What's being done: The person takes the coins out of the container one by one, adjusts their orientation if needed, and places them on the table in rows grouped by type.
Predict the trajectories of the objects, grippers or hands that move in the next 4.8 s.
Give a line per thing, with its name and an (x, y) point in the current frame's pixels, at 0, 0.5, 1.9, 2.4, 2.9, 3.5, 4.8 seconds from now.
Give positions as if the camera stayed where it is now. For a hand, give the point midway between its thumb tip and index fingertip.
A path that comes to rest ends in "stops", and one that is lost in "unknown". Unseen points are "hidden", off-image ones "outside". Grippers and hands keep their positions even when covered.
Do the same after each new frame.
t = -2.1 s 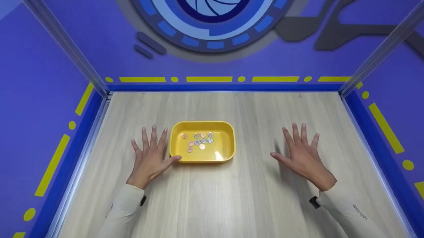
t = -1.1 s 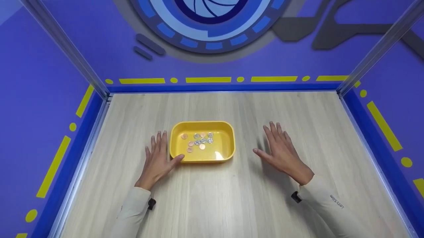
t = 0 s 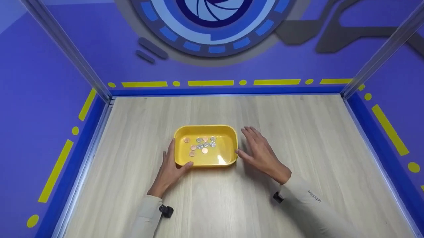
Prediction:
silver coin: (213, 145) (213, 145) (212, 145) (210, 146) (211, 146) (214, 142) (233, 140)
right hand: (241, 143) (228, 144) (216, 148) (214, 149) (214, 148) (218, 145) (235, 143)

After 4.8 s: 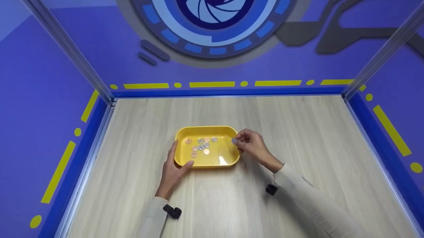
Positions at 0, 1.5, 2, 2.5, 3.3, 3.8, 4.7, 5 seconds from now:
silver coin: (235, 141) (250, 145) stops
right hand: (237, 144) (253, 147) (252, 147) (249, 141) (226, 140) (217, 146) (210, 154) (211, 153)

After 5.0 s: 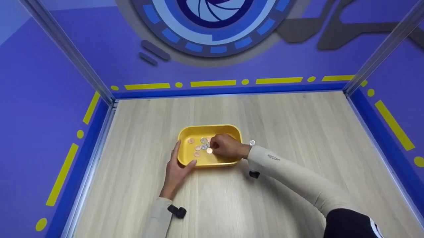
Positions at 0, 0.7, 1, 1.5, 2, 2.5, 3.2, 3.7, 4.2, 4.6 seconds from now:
copper coin: (209, 151) (209, 151) (209, 151) (212, 152) (221, 148) (230, 145) (250, 145) (252, 149) stops
right hand: (214, 152) (212, 153) (211, 153) (214, 153) (224, 151) (231, 148) (251, 146) (255, 151) stops

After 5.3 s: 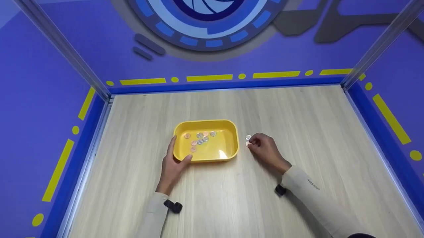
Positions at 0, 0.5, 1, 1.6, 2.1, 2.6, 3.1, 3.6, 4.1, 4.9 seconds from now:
right hand: (251, 146) (251, 139) (238, 132) (222, 135) (215, 141) (209, 144) (206, 143) (208, 143) (210, 145) (214, 148)

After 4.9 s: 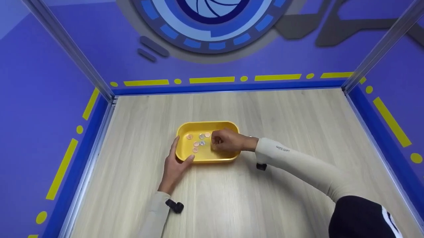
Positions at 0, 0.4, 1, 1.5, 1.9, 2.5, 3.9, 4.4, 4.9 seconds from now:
silver coin: hidden hidden (225, 140) (237, 136) (247, 139) (258, 141) (257, 140) hidden hidden
right hand: (216, 148) (220, 148) (227, 143) (239, 139) (250, 140) (260, 142) (259, 139) (251, 135) (244, 134)

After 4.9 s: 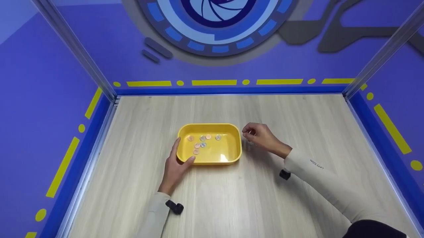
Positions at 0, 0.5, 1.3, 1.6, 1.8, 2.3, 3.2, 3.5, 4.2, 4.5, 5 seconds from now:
right hand: (245, 137) (237, 136) (218, 142) (211, 145) (206, 146) (202, 148) (197, 148) (198, 147) (200, 147) (206, 148) (212, 150)

